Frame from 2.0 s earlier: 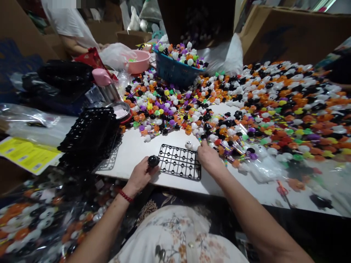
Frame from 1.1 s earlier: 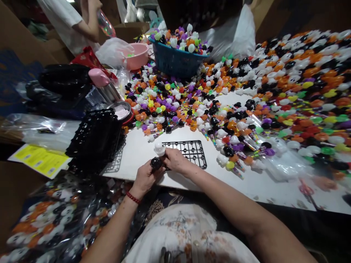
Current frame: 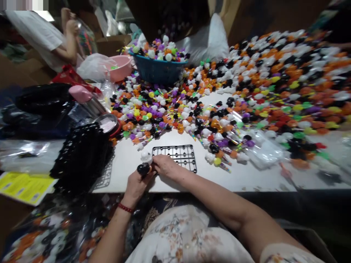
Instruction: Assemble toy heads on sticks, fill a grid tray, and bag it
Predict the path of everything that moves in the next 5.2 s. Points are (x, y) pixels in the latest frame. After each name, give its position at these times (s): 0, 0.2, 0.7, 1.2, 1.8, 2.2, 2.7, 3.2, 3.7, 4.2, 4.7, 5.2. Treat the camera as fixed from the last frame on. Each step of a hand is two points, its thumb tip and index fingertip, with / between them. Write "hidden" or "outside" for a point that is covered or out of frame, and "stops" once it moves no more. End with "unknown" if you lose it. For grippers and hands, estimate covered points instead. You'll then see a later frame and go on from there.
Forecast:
white skull on stick with yellow collar: hidden hidden (203, 159) (152, 144) stops
black head on stick with orange collar: hidden hidden (206, 158) (206, 158) (206, 158) (209, 160) (186, 138) (154, 137) (150, 138) (153, 136) hidden hidden
white ghost on stick with red collar: hidden hidden hidden hidden hidden hidden hidden hidden hidden hidden (181, 151) (170, 161)
left hand: (152, 172)/(151, 170) (152, 172)/(150, 170) (143, 173)/(143, 166) (143, 163)/(148, 148) (146, 163)/(146, 146) (141, 154)/(144, 139) (148, 149)/(153, 140) (148, 152)/(150, 138) (149, 147)/(148, 133) (176, 194)/(183, 180) (177, 183)/(177, 168) (164, 182)/(166, 170)
right hand: (152, 167)/(149, 167) (170, 166)/(167, 159) (210, 165)/(209, 164) (154, 157)/(153, 155) (153, 156)/(151, 156) (183, 157)/(179, 152) (186, 151)/(183, 151) (156, 147)/(153, 145) (153, 147)/(151, 146) (213, 143)/(214, 142) (191, 158)/(186, 155) (166, 169)/(165, 168)

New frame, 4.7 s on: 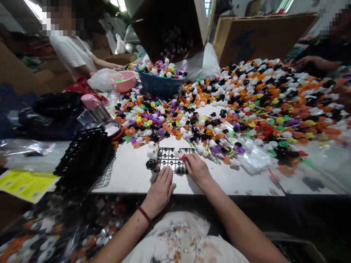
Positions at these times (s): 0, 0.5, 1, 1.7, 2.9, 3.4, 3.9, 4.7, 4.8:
white ghost on stick with red collar: (178, 153) (168, 163) (162, 167) stops
black head on stick with green collar: hidden hidden hidden hidden hidden hidden (174, 146) (165, 152) (165, 152)
left hand: (174, 185)/(175, 171) (162, 183)/(164, 172) (161, 183)/(165, 173) (161, 183)/(164, 175) (160, 166)/(163, 150) (160, 166)/(164, 152) (158, 166)/(163, 152) (163, 165)/(167, 152) (164, 165)/(169, 154)
right hand: (187, 161)/(183, 158) (164, 171)/(163, 170) (165, 171)/(161, 170) (214, 158)/(214, 157) (159, 155)/(157, 158) (198, 138)/(196, 138) (172, 156)/(172, 152) (167, 161)/(164, 156) (166, 162)/(163, 156)

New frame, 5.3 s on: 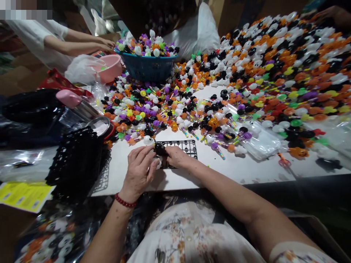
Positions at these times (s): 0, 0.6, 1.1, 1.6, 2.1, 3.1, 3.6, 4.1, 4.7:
small purple toy on stick: hidden hidden (202, 145) (165, 143) hidden hidden hidden hidden hidden
orange pumpkin head on stick: hidden hidden hidden hidden hidden (171, 136) (165, 139) (164, 140) (159, 141)
left hand: (156, 160)/(158, 153) (161, 158)/(162, 143) (163, 157)/(167, 146) (160, 156)/(165, 146) (159, 152)/(164, 145) (159, 153)/(164, 144) (162, 151)/(166, 135) (165, 151)/(168, 137) (162, 148)/(165, 142)
right hand: (166, 157)/(162, 157) (200, 148)/(200, 146) (209, 151)/(208, 151) (164, 137)/(167, 141) (166, 136)/(168, 144) (165, 146)/(165, 143) (166, 149)/(162, 146) (165, 150)/(162, 150) (226, 132)/(226, 132)

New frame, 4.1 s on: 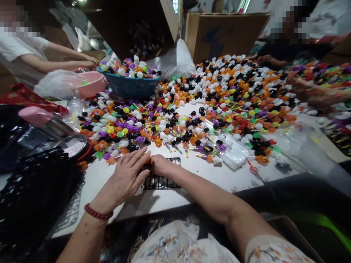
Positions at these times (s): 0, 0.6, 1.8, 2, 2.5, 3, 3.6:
black toy head on stick: hidden hidden hidden hidden hidden (165, 142) (150, 150)
left hand: (147, 171)/(150, 156) (144, 169)/(148, 161) (141, 165)/(146, 153) stops
right hand: (149, 169)/(145, 169) (205, 147)/(205, 147) (142, 146)/(142, 155) (143, 149)/(146, 157) (185, 151)/(187, 155) (165, 156)/(167, 156) (148, 160)/(147, 158)

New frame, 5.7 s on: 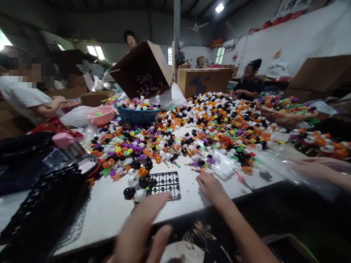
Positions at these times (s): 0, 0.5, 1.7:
left hand: (166, 235)/(169, 205) (169, 206)/(171, 192) (160, 209)/(162, 200)
right hand: (198, 177)/(196, 181) (188, 149)/(185, 147) (165, 192)/(168, 193)

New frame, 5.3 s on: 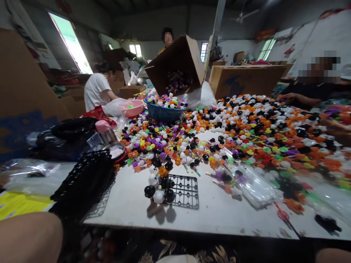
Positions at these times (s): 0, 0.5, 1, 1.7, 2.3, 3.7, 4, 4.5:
white skull on stick with black collar: hidden hidden hidden hidden hidden (183, 180) (179, 182) (170, 187)

